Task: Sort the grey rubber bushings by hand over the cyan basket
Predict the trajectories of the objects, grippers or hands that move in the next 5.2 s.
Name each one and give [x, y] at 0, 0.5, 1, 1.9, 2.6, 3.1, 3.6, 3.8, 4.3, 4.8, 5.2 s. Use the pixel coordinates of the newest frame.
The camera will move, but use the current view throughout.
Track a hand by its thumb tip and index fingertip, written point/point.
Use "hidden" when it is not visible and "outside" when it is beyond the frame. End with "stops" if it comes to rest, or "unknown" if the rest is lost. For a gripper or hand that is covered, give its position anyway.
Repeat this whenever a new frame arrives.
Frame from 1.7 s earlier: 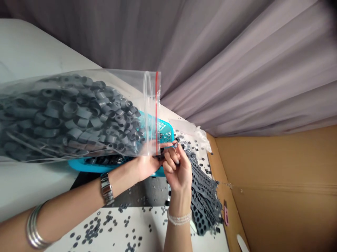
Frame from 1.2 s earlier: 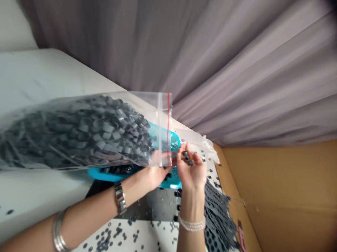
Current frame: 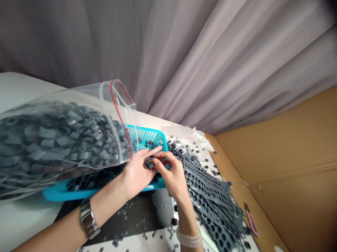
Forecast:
grey rubber bushing: hidden hidden [161, 157] [177, 158] hidden hidden [189, 183] [186, 181] hidden hidden hidden
grey rubber bushing: hidden hidden hidden hidden [164, 161] [164, 163] [187, 164] hidden hidden hidden hidden
left hand: [149, 150]/[160, 147] [156, 156]/[160, 149] [155, 154]/[162, 149] [151, 151]/[162, 151] [161, 159]/[167, 154] [162, 163]/[165, 154] [157, 159]/[163, 152] [156, 167]/[164, 150] [158, 167]/[165, 152] [162, 161]/[165, 152] [162, 163]/[166, 151]
right hand: [157, 159]/[153, 157] [168, 160]/[162, 153] [169, 164]/[166, 155] [184, 158]/[179, 155] [168, 162]/[165, 160] [167, 166]/[167, 159] [190, 161]/[187, 163] [190, 160]/[185, 164] [166, 165]/[163, 161] [176, 161]/[173, 154] [186, 159]/[182, 161]

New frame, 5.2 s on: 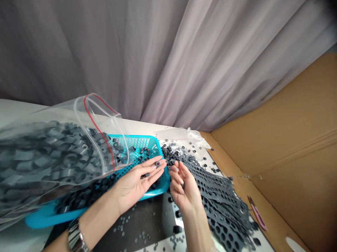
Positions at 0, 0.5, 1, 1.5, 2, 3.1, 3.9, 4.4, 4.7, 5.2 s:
first handful of grey rubber bushings: [146, 175] [146, 175] [146, 175] [147, 173] [144, 169] [152, 175] [150, 171] [154, 177] [153, 180] [149, 175]
left hand: [156, 169]/[160, 155] [158, 167]/[162, 159] [152, 164]/[161, 159] [151, 162]/[159, 157] [144, 156]/[154, 152] [151, 175]/[160, 156] [151, 167]/[160, 158] [158, 170]/[165, 163] [157, 169]/[165, 164] [156, 172]/[163, 162]
right hand: [179, 161]/[176, 163] [163, 168]/[160, 163] [177, 162]/[171, 163] [182, 145]/[177, 148] [170, 132]/[162, 126] [160, 176]/[156, 170] [172, 171]/[171, 168] [169, 175]/[169, 159] [168, 175]/[167, 161] [176, 173]/[172, 168]

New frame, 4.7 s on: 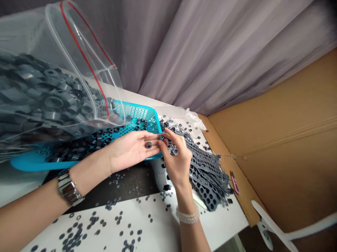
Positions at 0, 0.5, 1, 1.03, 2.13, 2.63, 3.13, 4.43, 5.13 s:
left hand: [154, 136]/[162, 132] [153, 138]/[160, 132] [152, 131]/[161, 129] [151, 130]/[160, 129] [147, 133]/[150, 130] [160, 199]/[156, 224] [165, 219]/[177, 228] [136, 124]/[143, 121] [136, 123]/[144, 119]
right hand: [164, 142]/[165, 128] [173, 141]/[169, 136] [159, 142]/[157, 141] [162, 141]/[160, 142] unknown

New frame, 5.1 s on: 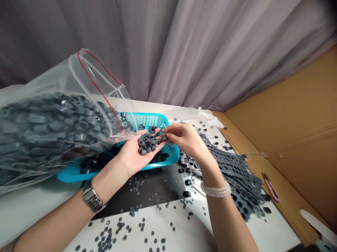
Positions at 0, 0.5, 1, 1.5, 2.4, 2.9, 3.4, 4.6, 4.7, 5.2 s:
grey rubber bushing: [164, 132] [167, 129] [168, 128] [171, 126] [168, 125] [173, 129] [172, 130] hidden hidden hidden
left hand: [148, 131]/[155, 127] [149, 131]/[155, 124] [149, 131]/[156, 126] [149, 132]/[156, 127] [149, 132]/[155, 124] [148, 132]/[154, 124] [148, 131]/[154, 125] [155, 134]/[157, 128] stops
right hand: [168, 135]/[161, 133] [168, 130]/[166, 125] [170, 127]/[167, 122] [173, 125]/[167, 121] [169, 130]/[167, 119] [180, 132]/[169, 117] [180, 132]/[169, 115] [161, 135]/[153, 127] [160, 132]/[155, 124] [175, 122]/[167, 111]

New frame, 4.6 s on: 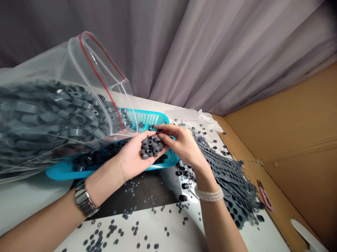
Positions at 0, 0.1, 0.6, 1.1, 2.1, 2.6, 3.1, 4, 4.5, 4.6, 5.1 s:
left hand: [155, 133]/[158, 128] [155, 133]/[158, 128] [154, 133]/[163, 127] [151, 133]/[161, 130] [149, 132]/[160, 127] stops
right hand: [162, 135]/[154, 127] [162, 133]/[157, 123] [178, 123]/[171, 111] [191, 119]/[188, 125] [172, 131]/[167, 130] [182, 124]/[184, 124] [170, 132]/[166, 130] [171, 135]/[167, 127] [171, 126]/[177, 133] [173, 125]/[181, 133] [179, 125]/[181, 127]

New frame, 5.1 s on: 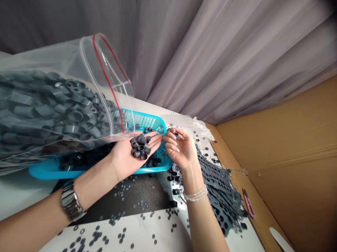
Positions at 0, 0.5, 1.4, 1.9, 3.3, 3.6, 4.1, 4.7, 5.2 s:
grey rubber bushing: hidden hidden hidden hidden [148, 152] [168, 150] [178, 159] hidden hidden
grey rubber bushing: hidden hidden hidden hidden hidden hidden [148, 150] [168, 151] [177, 150]
right hand: [175, 130]/[177, 132] [157, 144]/[155, 143] [175, 135]/[175, 134] [184, 118]/[178, 114] [151, 155]/[150, 156] [170, 151]/[169, 152] [178, 152]/[180, 153] [172, 152]/[172, 156] [181, 150]/[182, 153]

